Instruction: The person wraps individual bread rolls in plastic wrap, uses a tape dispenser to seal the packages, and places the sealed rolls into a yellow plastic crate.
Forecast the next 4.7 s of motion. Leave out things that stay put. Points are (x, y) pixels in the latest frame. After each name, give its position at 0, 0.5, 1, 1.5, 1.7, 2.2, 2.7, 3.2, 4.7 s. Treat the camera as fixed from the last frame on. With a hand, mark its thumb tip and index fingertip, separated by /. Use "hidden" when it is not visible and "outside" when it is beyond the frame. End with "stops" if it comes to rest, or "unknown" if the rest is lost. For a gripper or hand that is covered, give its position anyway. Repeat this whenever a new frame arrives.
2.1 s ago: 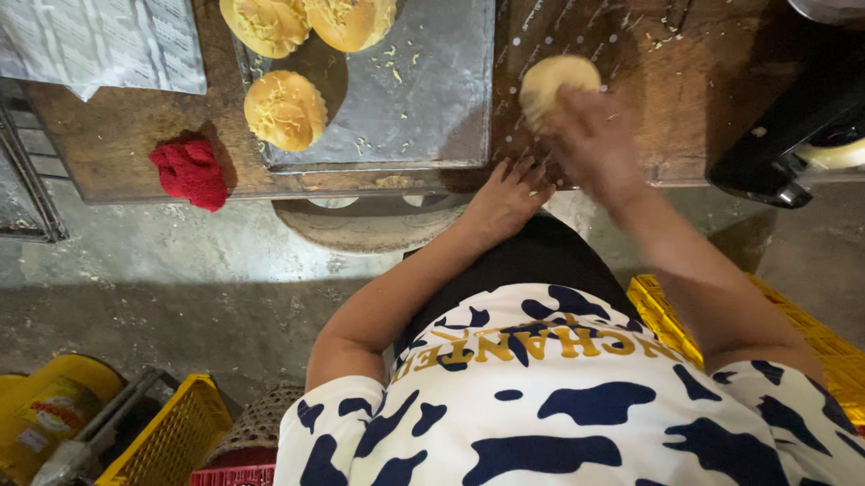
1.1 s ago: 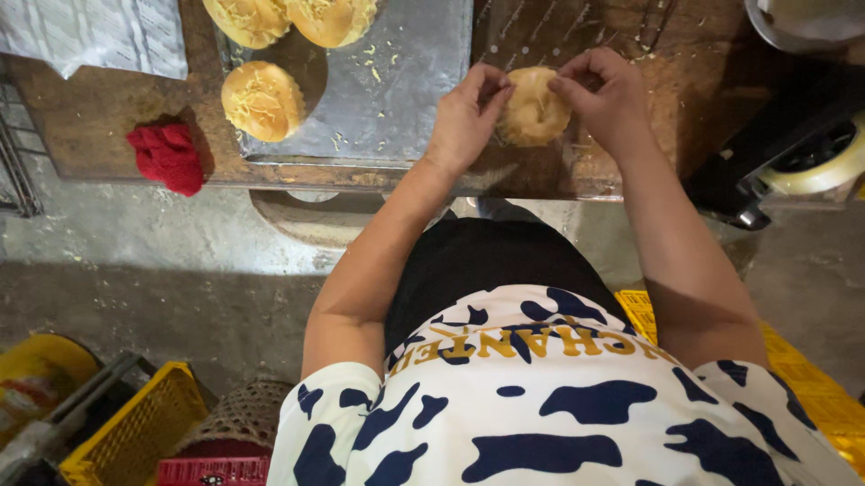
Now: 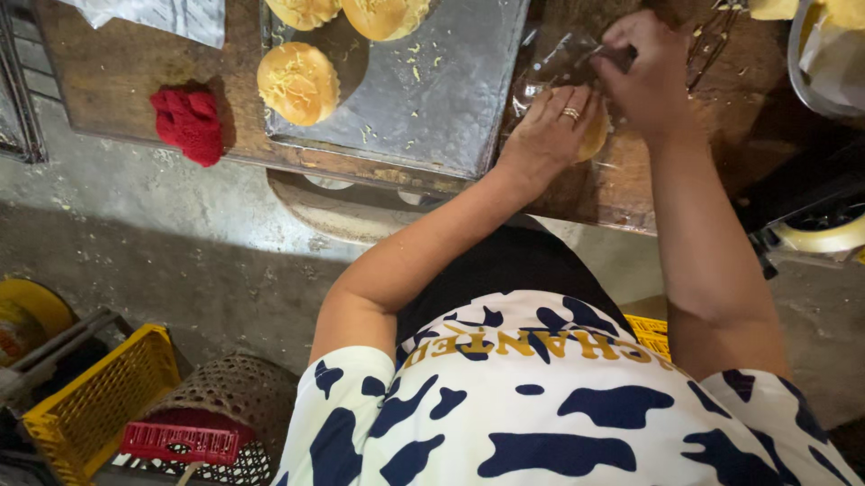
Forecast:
cheese-topped bread roll: (574, 124) (578, 131) (580, 131) (583, 139) (589, 142) (586, 139) (599, 140) (598, 145) (605, 159)
clear plastic wrapper: (562, 88) (573, 119) (576, 128) (587, 137) (595, 141) (593, 138) (602, 138) (604, 143) (605, 159)
left hand: (573, 128)/(592, 91) (575, 138)/(592, 106) (577, 148)/(606, 108) (564, 174)/(586, 143) (558, 193)/(588, 154) (547, 195)/(580, 153) (554, 199)/(591, 160) (568, 197)/(584, 176) (571, 171)/(615, 161)
right hand: (601, 63)/(611, 41) (600, 101)/(597, 100) (596, 151)/(599, 129) (698, 225)/(725, 212) (776, 275)/(788, 270) (739, 275)/(731, 272) (620, 160)/(606, 171) (595, 149)/(607, 154) (586, 193)/(620, 163)

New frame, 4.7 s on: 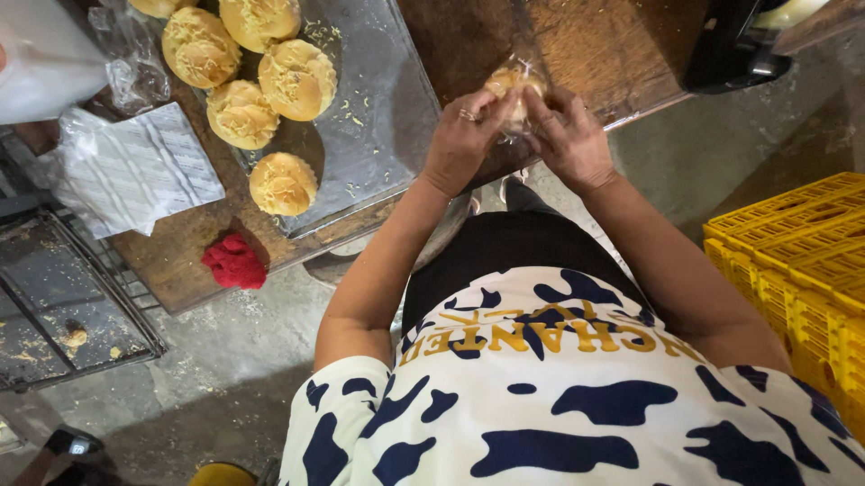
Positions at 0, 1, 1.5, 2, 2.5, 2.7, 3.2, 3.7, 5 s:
cheese-topped bread roll: (515, 97) (513, 111) (520, 118) (521, 123) (523, 124) (526, 122) (527, 114) (521, 95) (524, 85)
clear plastic wrapper: (516, 97) (514, 109) (520, 118) (521, 124) (522, 126) (525, 123) (529, 114) (520, 98) (528, 85)
left hand: (497, 126)/(516, 93) (514, 99)/(510, 89) (512, 142)/(510, 124) (510, 148)/(510, 139) (515, 152)/(515, 143) (518, 151)/(519, 143) (527, 154)/(523, 143) (508, 113)/(502, 94) (515, 116)/(487, 73)
right hand: (529, 134)/(528, 91) (524, 111)/(523, 90) (529, 150)/(523, 125) (719, 93)/(751, 72) (754, 111)/(739, 117) (649, 126)/(636, 137) (528, 126)/(540, 141) (525, 108)/(538, 104) (575, 94)/(570, 81)

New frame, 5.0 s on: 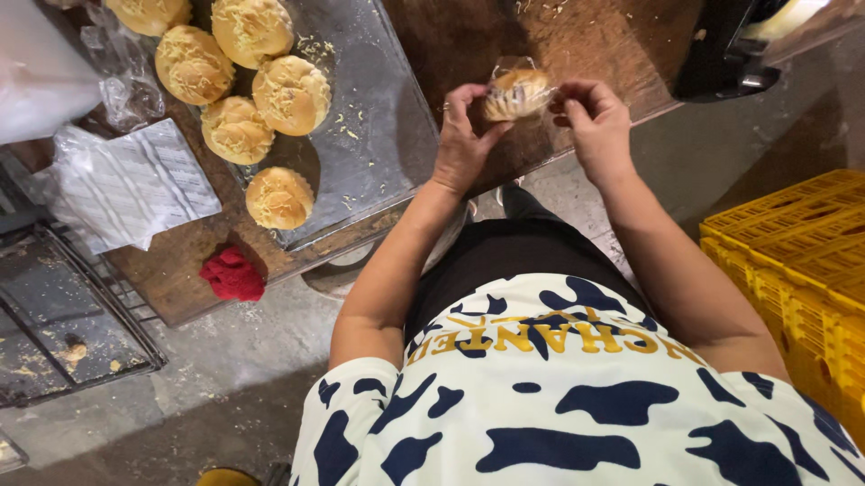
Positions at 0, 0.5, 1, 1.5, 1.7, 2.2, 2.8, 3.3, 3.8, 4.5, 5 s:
cheese-topped bread roll: (518, 94) (520, 93) (516, 103) (521, 101) (520, 108) (527, 102) (529, 112) (523, 110) (527, 112) (533, 104) (534, 114)
clear plastic wrapper: (522, 94) (520, 93) (519, 108) (521, 99) (520, 106) (527, 102) (529, 112) (523, 110) (530, 113) (533, 104) (534, 113)
left hand: (510, 125)/(480, 85) (506, 125)/(506, 90) (512, 131)/(515, 107) (517, 114)/(507, 73) (520, 106)/(518, 85) (519, 121)/(521, 98) (514, 137)/(519, 123) (512, 134)/(518, 123) (512, 137)/(522, 126) (523, 131)/(516, 120) (527, 140)/(517, 125)
right hand: (568, 101)/(563, 89) (536, 121)/(539, 82) (529, 126)/(526, 103) (530, 112)/(538, 75) (529, 104)/(531, 84) (531, 120)/(526, 97) (676, 98)/(686, 81) (756, 81)/(751, 87) (558, 117)/(556, 130) (539, 123)/(558, 117) (551, 127)/(564, 122)

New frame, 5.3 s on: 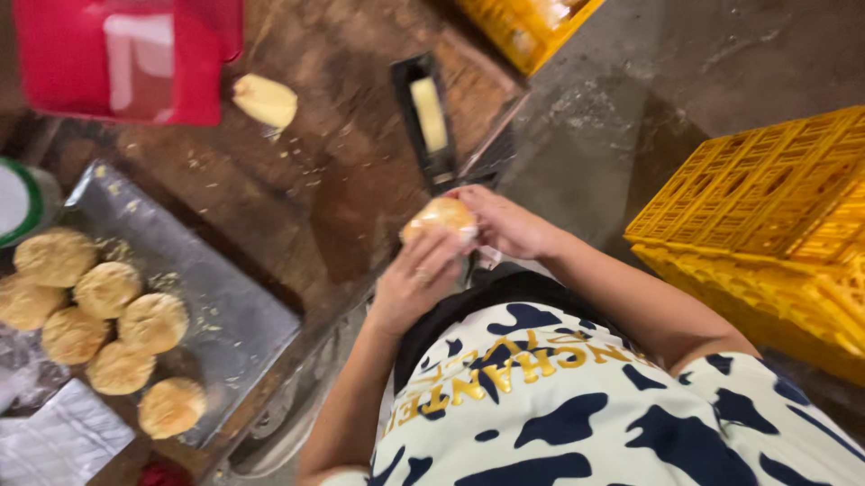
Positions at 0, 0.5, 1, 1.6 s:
cheese-topped bread roll: (441, 225) (659, 152) (767, 111) outside
clear plastic wrapper: (441, 225) (659, 152) (767, 111) outside
left hand: (453, 266)/(457, 257) (569, 122)/(570, 113) (516, 7)/(465, 9) (531, 52)/(492, 49)
right hand: (469, 194)/(450, 196) (689, 145)/(683, 136) (801, 102)/(813, 91) outside

